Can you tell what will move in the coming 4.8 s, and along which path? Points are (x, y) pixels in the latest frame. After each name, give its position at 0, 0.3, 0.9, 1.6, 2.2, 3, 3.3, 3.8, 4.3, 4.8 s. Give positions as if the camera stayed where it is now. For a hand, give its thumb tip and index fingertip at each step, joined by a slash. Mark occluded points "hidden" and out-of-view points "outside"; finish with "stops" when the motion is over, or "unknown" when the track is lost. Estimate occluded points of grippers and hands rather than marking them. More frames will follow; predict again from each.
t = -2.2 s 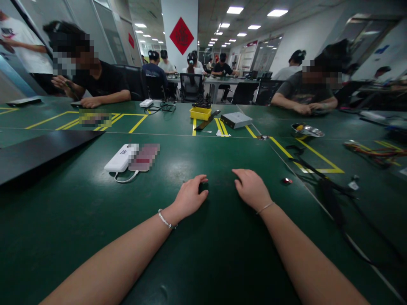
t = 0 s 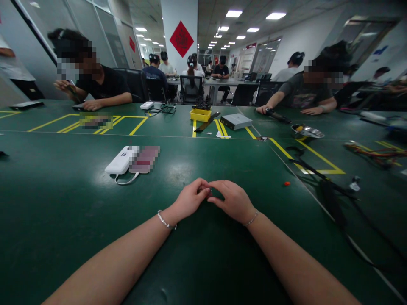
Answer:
small black and silver component: (209, 191) (203, 182) (206, 184) (208, 189) (208, 186) (209, 188) (210, 189) (207, 186) (205, 183) (209, 187)
small orange plastic cap: (287, 184) (268, 181) (237, 176) (215, 188) (215, 187) (216, 188) (215, 186) (210, 185) (207, 183) (210, 186)
left hand: (209, 189)/(210, 189) (201, 180)/(205, 181) (209, 189)/(207, 181) (212, 195)/(211, 187) (206, 185)/(213, 184) (209, 193)/(212, 186) (211, 195)/(212, 188) (208, 189)/(208, 186) (207, 187)/(206, 185) (209, 190)/(208, 189)
right hand: (213, 194)/(210, 185) (275, 174)/(285, 170) (239, 180)/(237, 177) (215, 194)/(217, 187) (216, 192)/(217, 187) (216, 193)/(218, 186) (214, 192)/(215, 186) (213, 191)/(210, 183) (211, 195)/(208, 181) (213, 189)/(210, 185)

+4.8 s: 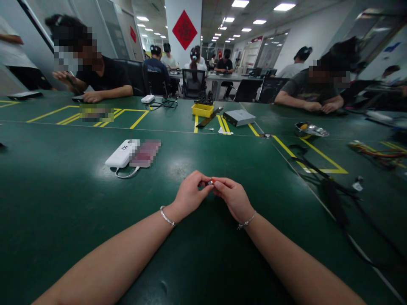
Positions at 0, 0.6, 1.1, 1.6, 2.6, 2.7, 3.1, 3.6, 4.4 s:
small black and silver component: (211, 182) (282, 175) (285, 177) (289, 181) hidden hidden hidden hidden hidden
small orange plastic cap: (213, 180) hidden hidden (289, 182) (289, 182) (289, 182) (289, 182) (289, 182) hidden
left hand: (211, 186)/(209, 184) (206, 186)/(208, 181) (205, 186)/(209, 184) (206, 188)/(210, 174) (208, 193)/(214, 182) (208, 193)/(214, 183) (209, 193)/(214, 184) (213, 188)/(215, 184) (208, 183)/(210, 181)
right hand: (215, 184)/(211, 180) (284, 173)/(282, 172) (293, 181)/(289, 180) (226, 184)/(221, 175) (281, 179)/(281, 178) (282, 178)/(281, 178) (285, 174)/(283, 173) (215, 189)/(212, 187) (277, 176)/(282, 171)

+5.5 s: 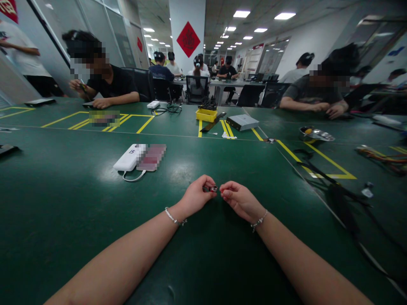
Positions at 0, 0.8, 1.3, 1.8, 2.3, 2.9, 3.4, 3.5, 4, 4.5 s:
small orange plastic cap: (222, 193) (227, 185) (227, 184) (227, 185) (222, 187) (220, 186) (218, 187) (218, 187) stops
left hand: (215, 195)/(215, 187) (214, 188)/(219, 186) (216, 190)/(220, 188) (218, 194)/(216, 190) (215, 193)/(214, 189) (216, 192)/(214, 191) (214, 191)/(213, 190) (213, 191)/(213, 190) (210, 188)/(208, 188) (213, 190)/(211, 190)
right hand: (223, 192)/(225, 189) (228, 187)/(226, 184) (228, 184)/(226, 184) (229, 183)/(226, 183) (222, 190)/(223, 186) (221, 188)/(221, 186) (220, 188)/(218, 184) (220, 188)/(216, 183) stops

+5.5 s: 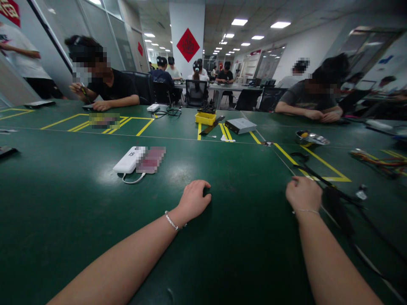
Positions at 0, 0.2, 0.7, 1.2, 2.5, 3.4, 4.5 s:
small black and silver component: (281, 190) (293, 189) hidden hidden (213, 184) (214, 192) (212, 186)
small orange plastic cap: (283, 188) (295, 188) hidden hidden hidden hidden (229, 187)
left hand: (208, 195)/(211, 188) (209, 194)/(212, 185) (211, 194)/(212, 183) (210, 192)/(211, 183) (213, 186)/(217, 184) (217, 197)/(219, 190) (215, 190)/(218, 183)

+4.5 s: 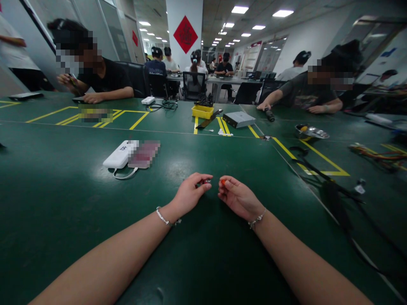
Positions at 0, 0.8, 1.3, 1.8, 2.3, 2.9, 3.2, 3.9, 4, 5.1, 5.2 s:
small black and silver component: (207, 181) (209, 186) (212, 187) (209, 185) (208, 183) (213, 187) (270, 175) (287, 186) (290, 187) hidden hidden
small orange plastic cap: (223, 181) (219, 184) (218, 185) (214, 183) (211, 183) (215, 185) (237, 186) (283, 186) (289, 187) stops
left hand: (209, 185)/(213, 178) (210, 190)/(209, 185) (211, 191)/(214, 185) (209, 189)/(212, 185) (207, 187)/(209, 183) (211, 192)/(213, 184) (205, 189)/(208, 178) (202, 188)/(205, 179) (202, 188)/(206, 178) (203, 193)/(209, 185) (204, 194)/(208, 185)
right hand: (225, 182)/(223, 180) (220, 185)/(219, 184) (219, 186)/(219, 182) (217, 185)/(211, 182) (215, 189)/(209, 181) (220, 183)/(219, 184) (273, 173)/(269, 172) (279, 174)/(276, 166) (253, 176)/(248, 165) (286, 182)/(292, 183) (287, 183)/(290, 185)

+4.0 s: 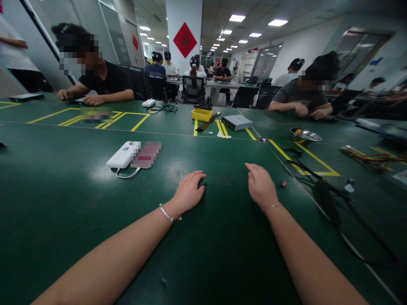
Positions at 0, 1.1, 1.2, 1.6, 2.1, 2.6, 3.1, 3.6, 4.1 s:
small black and silver component: (284, 185) hidden hidden hidden hidden (206, 179) (209, 183) stops
small orange plastic cap: (285, 183) (285, 183) (285, 183) (285, 183) (285, 183) (257, 181) (230, 178) (222, 182) (219, 181)
left hand: (202, 186)/(207, 177) (204, 191)/(209, 184) (204, 191)/(208, 184) (204, 191)/(208, 184) (213, 196)/(214, 185) (204, 184)/(204, 177) (208, 188)/(209, 183) (212, 187)/(213, 183) (212, 188)/(213, 182)
right hand: (251, 174)/(245, 165) (281, 181)/(287, 182) (282, 182)/(285, 183) (278, 180)/(276, 183) (212, 189)/(209, 189) (277, 181)/(279, 175) (234, 178)/(232, 178) (223, 182)/(222, 182) (221, 183)/(218, 180)

